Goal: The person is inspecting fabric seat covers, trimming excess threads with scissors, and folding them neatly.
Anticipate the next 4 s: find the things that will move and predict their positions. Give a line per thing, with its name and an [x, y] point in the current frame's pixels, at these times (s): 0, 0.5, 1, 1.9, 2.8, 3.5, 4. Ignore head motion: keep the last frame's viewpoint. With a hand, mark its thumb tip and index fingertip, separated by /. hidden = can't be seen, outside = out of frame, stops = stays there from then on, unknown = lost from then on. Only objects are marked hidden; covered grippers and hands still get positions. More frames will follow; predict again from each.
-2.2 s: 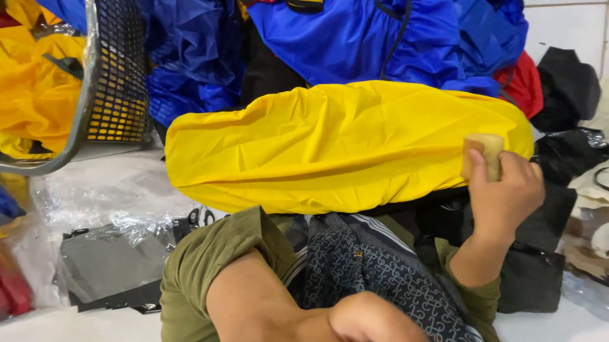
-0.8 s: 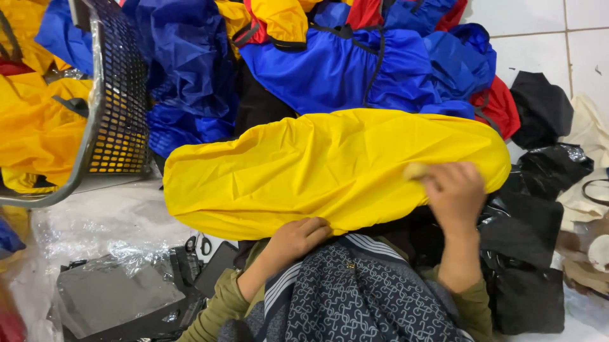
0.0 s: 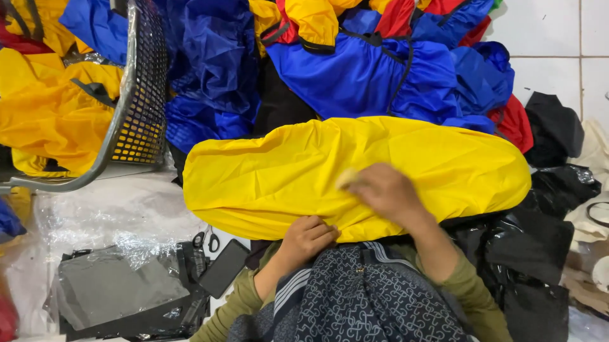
yellow seat cover with black trim: [354, 178] [365, 175] [373, 169] [367, 169] [376, 175] [368, 159] [434, 215]
small tan sponge: [348, 181] [316, 197] [364, 178] [358, 182] [383, 178] [491, 168] hidden
left hand: [341, 236]/[336, 234] [345, 234]/[339, 227] [186, 173]/[194, 170] [188, 161]/[195, 186] [293, 201]/[284, 174] [251, 178]/[251, 173] [261, 215]/[252, 205]
right hand: [358, 180]/[367, 177] [326, 193]/[330, 183] [362, 179]/[376, 178] [353, 185]/[367, 187] [383, 186]/[389, 179] [483, 174]/[500, 171] outside

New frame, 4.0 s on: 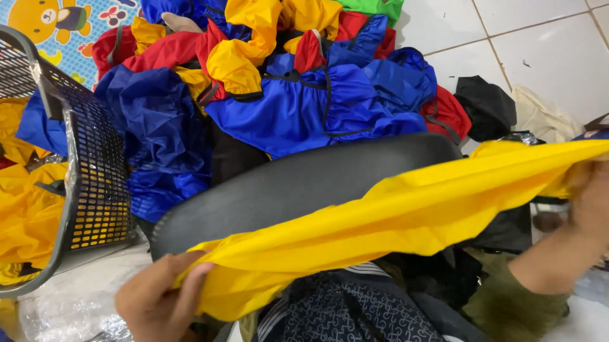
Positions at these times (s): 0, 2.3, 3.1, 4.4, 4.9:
yellow seat cover with black trim: [400, 219] [321, 157] [310, 194] [293, 201] [308, 198]
small tan sponge: hidden [555, 163] [498, 199] [392, 192] [336, 216]
left hand: [213, 263]/[203, 256] [110, 278]/[87, 250] [362, 242]/[372, 217] [363, 239]/[367, 231] [339, 239]/[333, 231]
right hand: [596, 151]/[588, 138] [512, 163]/[520, 162] [476, 197]/[483, 190] [396, 209]/[400, 184] [346, 221]/[349, 202]

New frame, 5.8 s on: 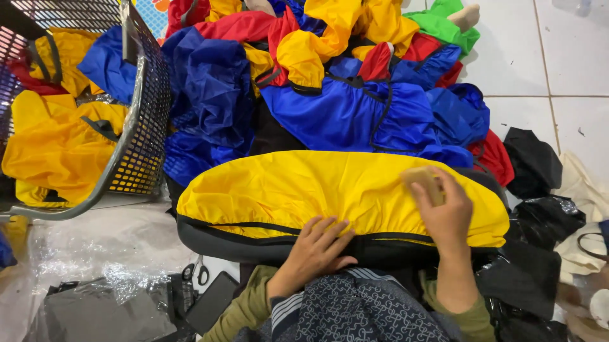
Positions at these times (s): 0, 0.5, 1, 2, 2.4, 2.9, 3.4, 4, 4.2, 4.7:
yellow seat cover with black trim: [341, 198] [346, 203] [346, 205] [349, 205] [355, 202] stops
small tan sponge: [422, 184] [400, 185] [379, 174] [330, 157] [288, 195] [266, 198] [257, 205] [276, 166] [267, 160] [277, 160]
left hand: [356, 259]/[350, 229] [323, 251]/[326, 236] [327, 257]/[324, 246] [288, 248]/[284, 241] [268, 231]/[230, 208] [274, 232]/[218, 209] [277, 233]/[219, 220] [278, 234]/[217, 227] [278, 235]/[217, 229] [277, 233]/[221, 214]
right hand: [418, 188]/[435, 170] [388, 194]/[400, 172] [369, 188]/[376, 164] [323, 168]/[329, 150] [297, 196]/[292, 187] [268, 198]/[272, 188] [266, 201]/[263, 194] [275, 178]/[271, 172] [273, 185]/[259, 173] [288, 182]/[270, 174]

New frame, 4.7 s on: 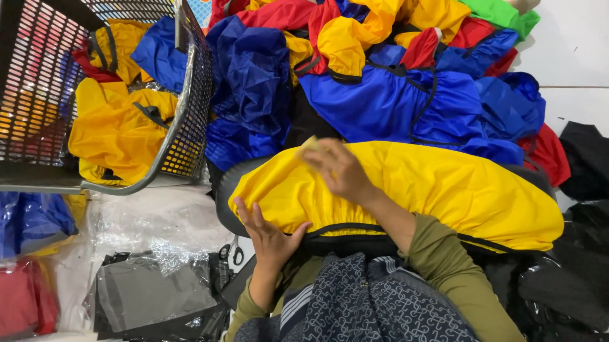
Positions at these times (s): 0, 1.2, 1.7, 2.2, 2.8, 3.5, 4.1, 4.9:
yellow seat cover with black trim: [395, 194] [411, 198] [431, 196] [429, 193] [422, 192] [416, 195] [385, 194] [384, 192]
small tan sponge: [313, 148] [310, 234] [389, 196] [343, 210] [432, 214] [571, 221] [454, 203] [522, 198]
left hand: [309, 221]/[256, 199] [283, 207]/[250, 202] [388, 241]/[379, 216] [371, 233]/[373, 220] [382, 237]/[389, 208] [396, 244]/[403, 221] [397, 245]/[413, 228] [396, 242]/[396, 228]
right hand: [322, 170]/[305, 161] [315, 245]/[308, 239] [393, 209]/[382, 202] [363, 205]/[352, 205] [551, 237]/[532, 231] [522, 228]/[541, 230] [444, 213]/[440, 201] [508, 202]/[511, 202]

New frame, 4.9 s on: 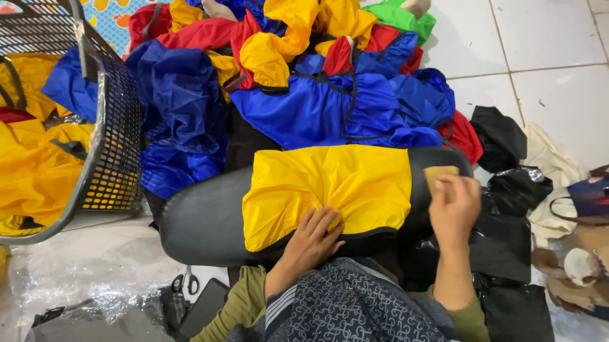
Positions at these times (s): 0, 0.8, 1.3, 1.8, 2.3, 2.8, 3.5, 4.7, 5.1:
yellow seat cover with black trim: [326, 193] [297, 188] [298, 194] [299, 194] [283, 194] [277, 190] [278, 200] [318, 205] [320, 209]
small tan sponge: [441, 180] [328, 206] [328, 199] [314, 189] [364, 182] [263, 204] [259, 182] [363, 152] [361, 150]
left hand: [344, 239]/[342, 225] [332, 235]/[333, 233] [337, 243]/[329, 228] [343, 248]/[334, 218] [277, 235]/[254, 218] [268, 236]/[245, 218] [260, 230]/[251, 235] [325, 251]/[322, 251] [327, 259]/[331, 255]
right hand: [431, 185]/[433, 185] [316, 230]/[327, 206] [333, 211]/[325, 209] [325, 198]/[317, 192] [350, 199]/[351, 183] [267, 226]/[256, 213] [271, 187]/[255, 184] [354, 167]/[349, 156] [355, 164]/[351, 151]

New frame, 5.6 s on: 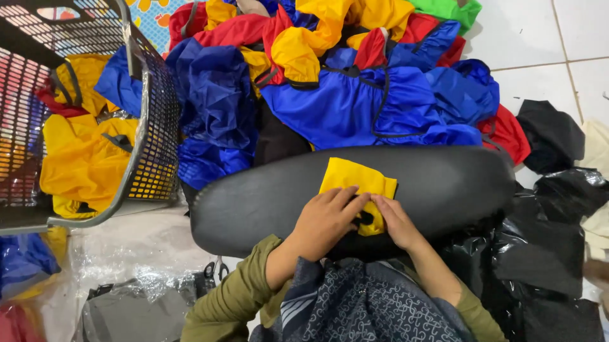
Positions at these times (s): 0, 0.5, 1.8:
yellow seat cover with black trim: [360, 192] [363, 202] [350, 216]
small tan sponge: [395, 169] [405, 194] [351, 224]
left hand: [359, 222]/[368, 199] [367, 194]/[365, 173] [348, 240]/[354, 241]
right hand: [381, 197]/[361, 198] [399, 205]/[399, 193] [355, 222]/[356, 201]

